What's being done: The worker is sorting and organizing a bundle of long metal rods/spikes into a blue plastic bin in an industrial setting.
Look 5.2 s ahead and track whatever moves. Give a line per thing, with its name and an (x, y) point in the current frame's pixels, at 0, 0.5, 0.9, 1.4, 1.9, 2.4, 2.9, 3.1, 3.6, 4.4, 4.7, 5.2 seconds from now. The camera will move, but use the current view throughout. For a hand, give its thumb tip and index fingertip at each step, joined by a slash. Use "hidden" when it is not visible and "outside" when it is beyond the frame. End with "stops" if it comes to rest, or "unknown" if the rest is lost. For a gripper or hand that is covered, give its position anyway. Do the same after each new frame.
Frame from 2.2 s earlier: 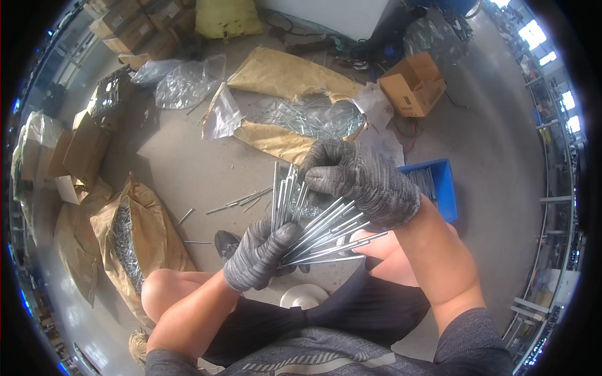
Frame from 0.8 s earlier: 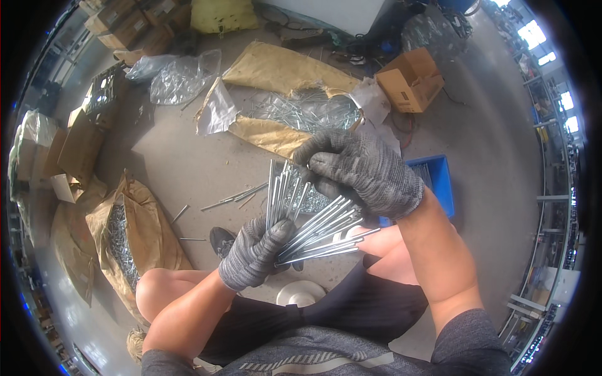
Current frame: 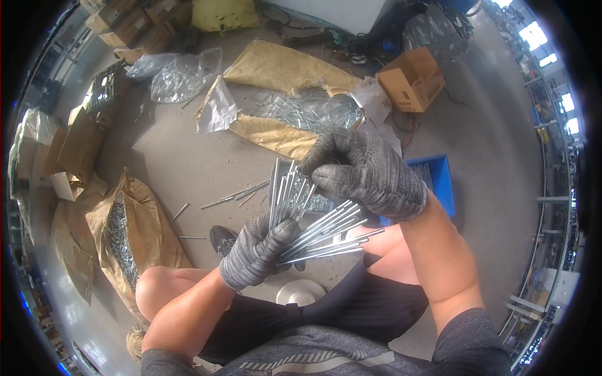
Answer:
left hand: (292, 223)/(306, 228) (293, 221)/(298, 238) (294, 224)/(298, 237) (292, 223)/(297, 235) (285, 217)/(300, 242) (288, 218)/(296, 240) (291, 224)/(303, 243) (287, 221)/(303, 238) (283, 220)/(298, 235) (289, 219)/(295, 240) (290, 221)/(297, 241) (285, 218)/(300, 235)
right hand: (318, 178)/(305, 170) (313, 178)/(303, 170) (317, 181)/(310, 178) (308, 164)/(302, 158) (316, 178)/(305, 170) (311, 180)/(303, 168) (314, 182)/(309, 173) (314, 186)/(306, 172) (326, 158)/(307, 158) (315, 177)/(305, 165) (312, 167)/(301, 160) (307, 172)/(300, 166)

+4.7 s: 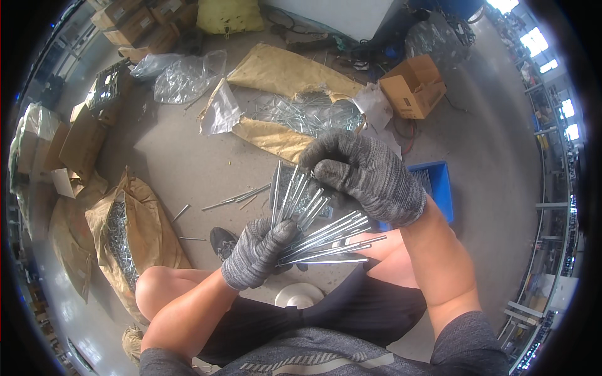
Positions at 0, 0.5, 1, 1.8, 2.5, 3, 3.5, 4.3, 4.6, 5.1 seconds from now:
bundle of long metal bolts: (305, 227) (303, 226) (302, 225) (306, 228) (313, 234) (314, 236) (318, 242) (322, 252) (322, 252) (318, 245)
left hand: (293, 223)/(298, 243) (289, 220)/(302, 238) (288, 217)/(296, 243) (288, 219)/(304, 238) (296, 224)/(306, 246) (297, 229)/(306, 249) (299, 237)/(304, 251) (312, 244)/(315, 264) (309, 245)/(313, 262) (294, 233)/(305, 256)
right hand: (316, 170)/(306, 164) (312, 176)/(305, 170) (310, 177)/(302, 172) (315, 181)/(306, 163) (322, 183)/(317, 169) (320, 180)/(311, 172) (318, 171)/(308, 162) (316, 193)/(305, 195) (313, 170)/(300, 181) (326, 155)/(313, 161)

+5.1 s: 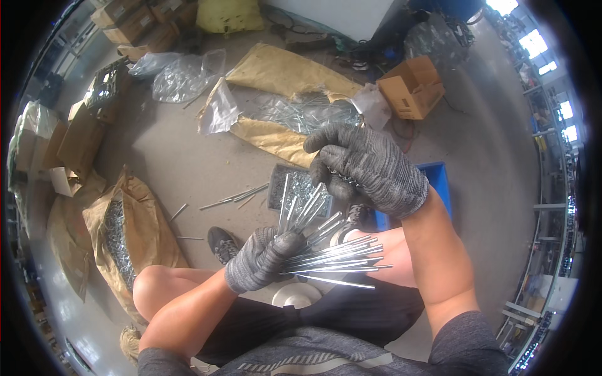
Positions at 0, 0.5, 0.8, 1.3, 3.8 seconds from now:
bundle of long metal bolts: (318, 244) (320, 246) (319, 245) (322, 249) (293, 213)
left hand: (294, 232)/(305, 255) (298, 236)/(306, 256) (296, 231)/(308, 263) (300, 235)/(311, 260) (260, 206)/(290, 230)
right hand: (327, 154)/(314, 160) (332, 156)/(315, 156) (325, 153)/(310, 154) (325, 183)/(310, 173) (299, 150)/(283, 147)

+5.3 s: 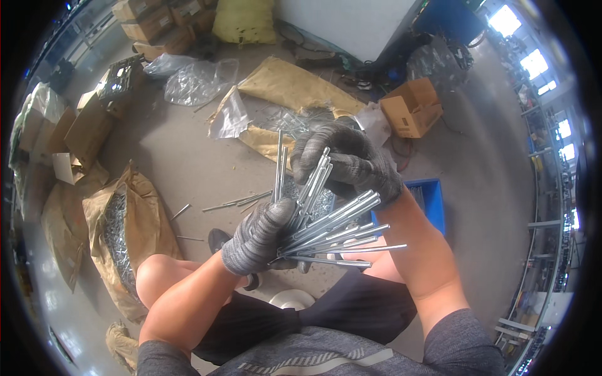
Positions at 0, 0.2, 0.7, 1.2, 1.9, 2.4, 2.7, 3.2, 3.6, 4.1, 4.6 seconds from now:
bundle of long metal bolts: (310, 212) (309, 212) (295, 181) (291, 160) (283, 163) (279, 158) (277, 159) (306, 165) (302, 176) (310, 175) (310, 177)
left hand: (282, 198)/(317, 215) (279, 197)/(318, 216) (286, 194)/(300, 179) (307, 200)/(294, 167) (297, 195)/(293, 181) (278, 184)/(283, 176) (289, 192)/(285, 176) (283, 188)/(295, 170) (255, 164)/(294, 152) (230, 163)/(295, 152) (279, 187)/(293, 191)
right hand: (322, 171)/(303, 158) (317, 170)/(298, 159) (319, 190)/(293, 159) (277, 182)/(267, 147) (297, 148)/(287, 134) (289, 160)/(277, 146) (282, 176)/(272, 156) (293, 143)/(286, 150) (272, 198)/(266, 168) (279, 191)/(273, 172) (275, 187)/(284, 184)

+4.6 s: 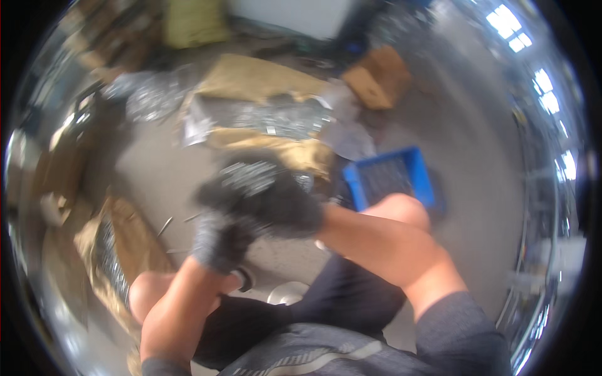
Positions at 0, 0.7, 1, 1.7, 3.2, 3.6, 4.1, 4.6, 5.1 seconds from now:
bundle of long metal bolts: (246, 179) (273, 154) (390, 172) (366, 178) (378, 168) hidden hidden hidden hidden
bundle of long metal bolts: hidden hidden hidden hidden hidden hidden hidden (271, 115) (284, 121)
left hand: (224, 194)/(241, 193) (263, 138)/(261, 133) (234, 144)/(233, 138) (252, 153)/(244, 163) (261, 203)/(256, 196) (256, 222)/(249, 208) (262, 211)/(257, 198) (260, 209)/(256, 200) (264, 217)/(257, 204)
right hand: (188, 209)/(210, 198) (315, 195)/(310, 190) (376, 174)/(378, 173) (363, 179)/(366, 173) (373, 164)/(372, 160) (294, 126)/(288, 117) (268, 138)/(273, 125) (273, 122)/(279, 121) (286, 124)/(288, 122)

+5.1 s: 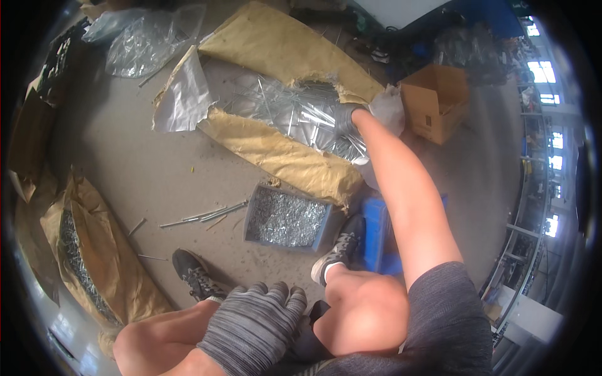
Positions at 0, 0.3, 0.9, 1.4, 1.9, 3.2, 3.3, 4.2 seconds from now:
bundle of long metal bolts: (329, 120) (339, 118) (402, 102) outside outside (365, 367) (369, 351) outside
left hand: (304, 323)/(295, 297) (310, 328)/(302, 302) (316, 287)/(312, 245) outside/(198, 348) outside/(341, 374) (276, 300)/(336, 272) (257, 291)/(319, 260) (319, 364)/(379, 312)
right hand: (332, 127)/(333, 121) (338, 127)/(342, 118) (395, 165)/(399, 185) outside outside/(273, 374) unknown

